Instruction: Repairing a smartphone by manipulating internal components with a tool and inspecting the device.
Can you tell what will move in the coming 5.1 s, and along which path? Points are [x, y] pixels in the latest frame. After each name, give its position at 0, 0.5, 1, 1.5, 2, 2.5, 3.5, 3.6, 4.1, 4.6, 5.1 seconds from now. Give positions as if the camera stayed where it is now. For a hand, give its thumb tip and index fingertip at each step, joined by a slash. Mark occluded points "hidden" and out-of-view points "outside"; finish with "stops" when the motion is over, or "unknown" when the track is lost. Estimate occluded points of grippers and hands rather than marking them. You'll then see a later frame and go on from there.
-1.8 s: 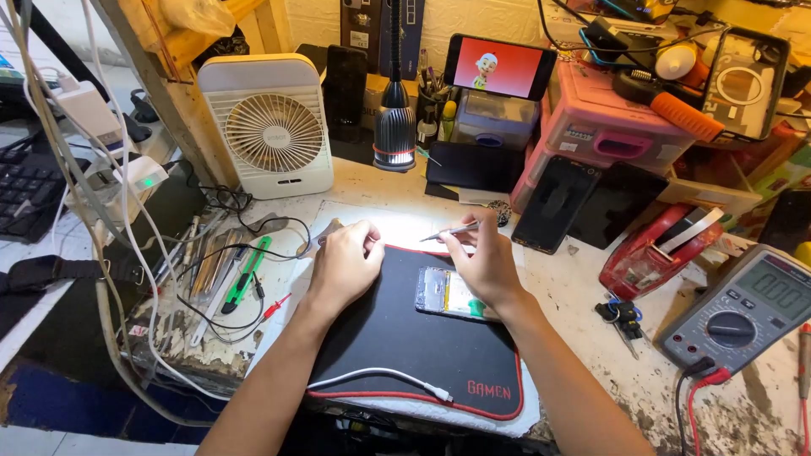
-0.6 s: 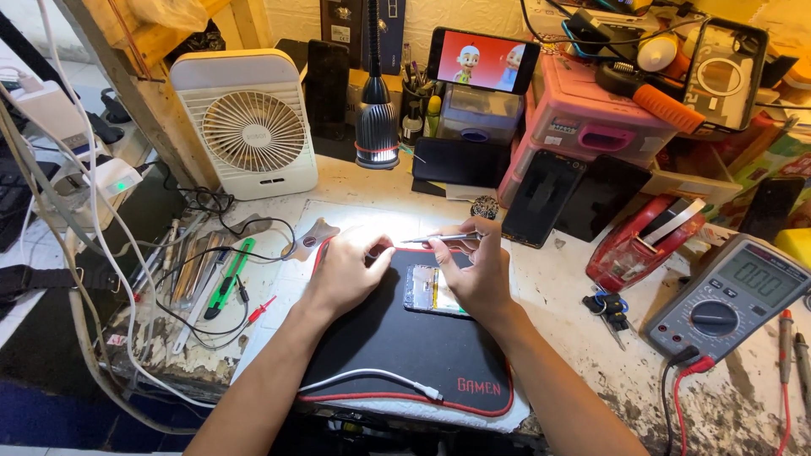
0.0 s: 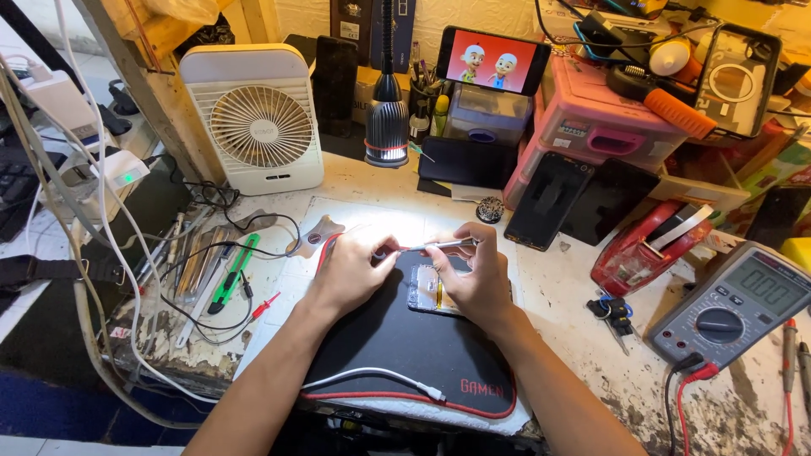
metal tweezers: [444, 243] [440, 244] [444, 243] [446, 242] [454, 232] [452, 231] [458, 244] [458, 244] [459, 246] [460, 240] [434, 241]
left hand: [397, 254]/[398, 254] [397, 258]/[402, 257] [398, 258]/[402, 256] [397, 254]/[400, 255] [399, 241]/[401, 246] [397, 241]/[399, 250] [410, 316]/[419, 237] [408, 312]/[418, 231] [409, 313]/[422, 238] [411, 311]/[423, 241] [410, 313]/[419, 249]
right hand: [430, 252]/[457, 234] [428, 255]/[454, 233] [430, 252]/[456, 234] [431, 251]/[459, 231] [451, 234]/[481, 217] [452, 231]/[480, 218] [449, 248]/[470, 225] [450, 249]/[467, 225] [453, 250]/[462, 227] [449, 254]/[455, 226] [419, 246]/[428, 220]

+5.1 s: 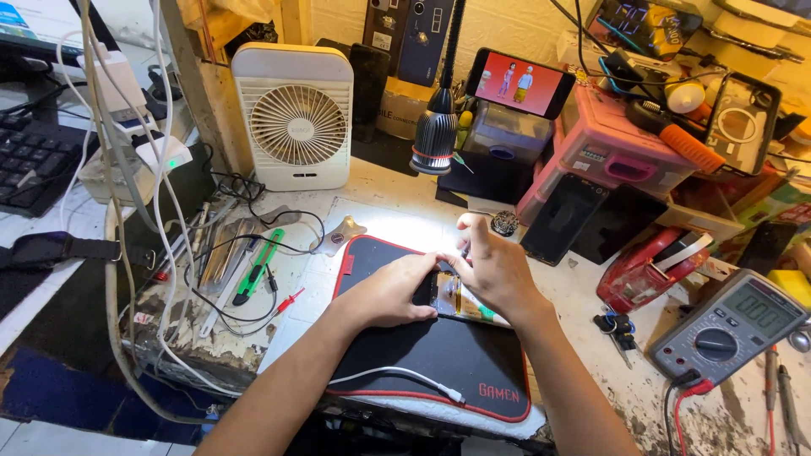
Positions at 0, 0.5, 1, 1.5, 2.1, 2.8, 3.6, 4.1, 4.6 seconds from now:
metal tweezers: [464, 248] [464, 243] [480, 247] [475, 245] [446, 254] [412, 265] [456, 248] stops
left hand: [435, 316]/[444, 255] [435, 316]/[446, 256] [439, 316]/[450, 252] [441, 315]/[452, 253] [398, 235]/[408, 228] [359, 211]/[364, 206] [415, 262]/[417, 258] stops
right hand: [448, 253]/[460, 228] [453, 250]/[460, 226] [464, 251]/[478, 236] [464, 254]/[468, 231] [473, 256]/[481, 229] [404, 274]/[420, 254] [451, 255]/[478, 239] stops

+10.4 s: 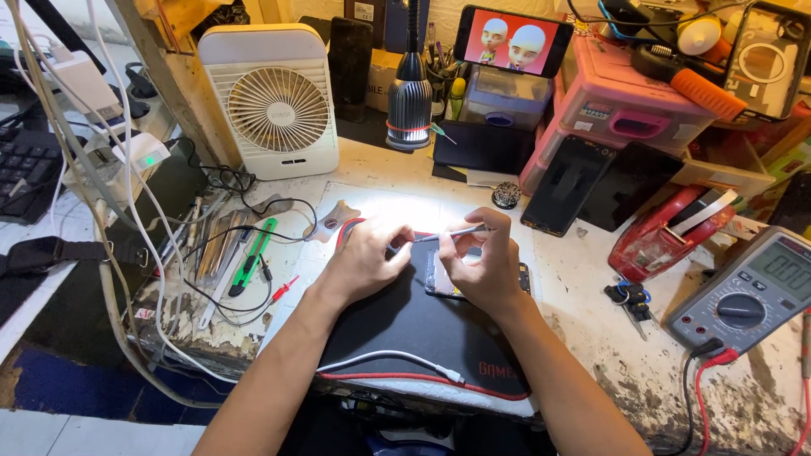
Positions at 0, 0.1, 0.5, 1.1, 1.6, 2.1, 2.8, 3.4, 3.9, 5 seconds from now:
metal tweezers: [451, 233] [451, 233] [449, 233] [448, 234] [448, 233] [448, 232] [447, 233] [497, 216] [501, 223] [453, 248]
left hand: [412, 245]/[410, 245] [412, 245]/[411, 245] [415, 248]/[409, 250] [413, 248]/[407, 250] [411, 248]/[406, 251] [410, 249]/[407, 251] [409, 250]/[410, 250] [426, 280]/[436, 233] [423, 291]/[437, 223] [400, 250]/[417, 243]
right hand: [444, 238]/[469, 217] [444, 239]/[469, 216] [443, 238]/[466, 216] [443, 240]/[463, 217] [442, 239]/[464, 217] [442, 240]/[463, 214] [442, 245]/[462, 215] [491, 217]/[519, 194] [495, 227]/[518, 198] [447, 266]/[441, 235]

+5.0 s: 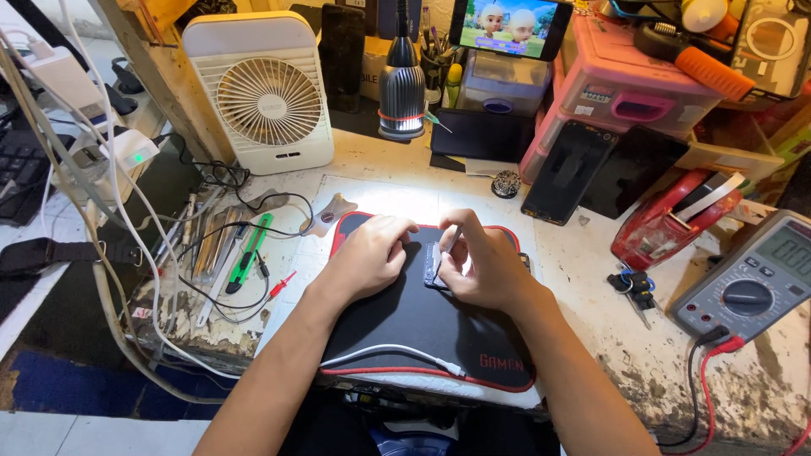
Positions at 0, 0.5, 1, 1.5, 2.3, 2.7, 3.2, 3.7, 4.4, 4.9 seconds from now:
metal tweezers: [451, 241] [430, 254] [437, 245] [434, 248] [444, 247] [439, 251] [431, 252] [440, 245] stops
left hand: [398, 244]/[415, 236] [361, 211]/[382, 214] [343, 205]/[352, 200] [354, 213]/[358, 222] [356, 211]/[361, 218] [356, 210]/[360, 218] [357, 212]/[361, 217] [354, 227]/[351, 238] [359, 251]/[357, 254] [381, 244]/[377, 248]
right hand: [445, 259]/[439, 228] [419, 270]/[422, 234] [432, 264]/[422, 234] [425, 262]/[424, 229] [439, 262]/[438, 233] [434, 268]/[427, 240] [428, 268]/[420, 239] [430, 261]/[428, 232] [434, 262]/[430, 228] [435, 256]/[437, 223]

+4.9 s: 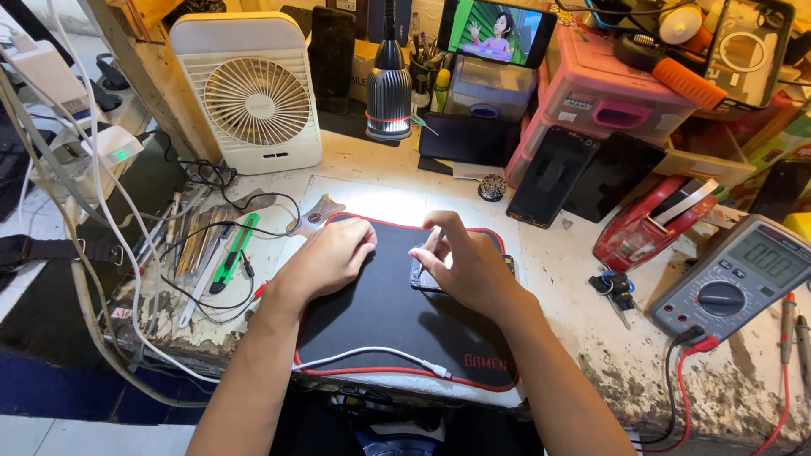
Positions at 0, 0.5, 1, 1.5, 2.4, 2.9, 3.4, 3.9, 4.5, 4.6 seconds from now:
left hand: [369, 245]/[365, 249] [387, 255]/[386, 259] [386, 252]/[387, 258] [386, 253]/[387, 257] [391, 264]/[399, 247] [395, 261]/[397, 250] [393, 258]/[399, 253] stops
right hand: [422, 257]/[424, 224] [413, 246]/[430, 222] stops

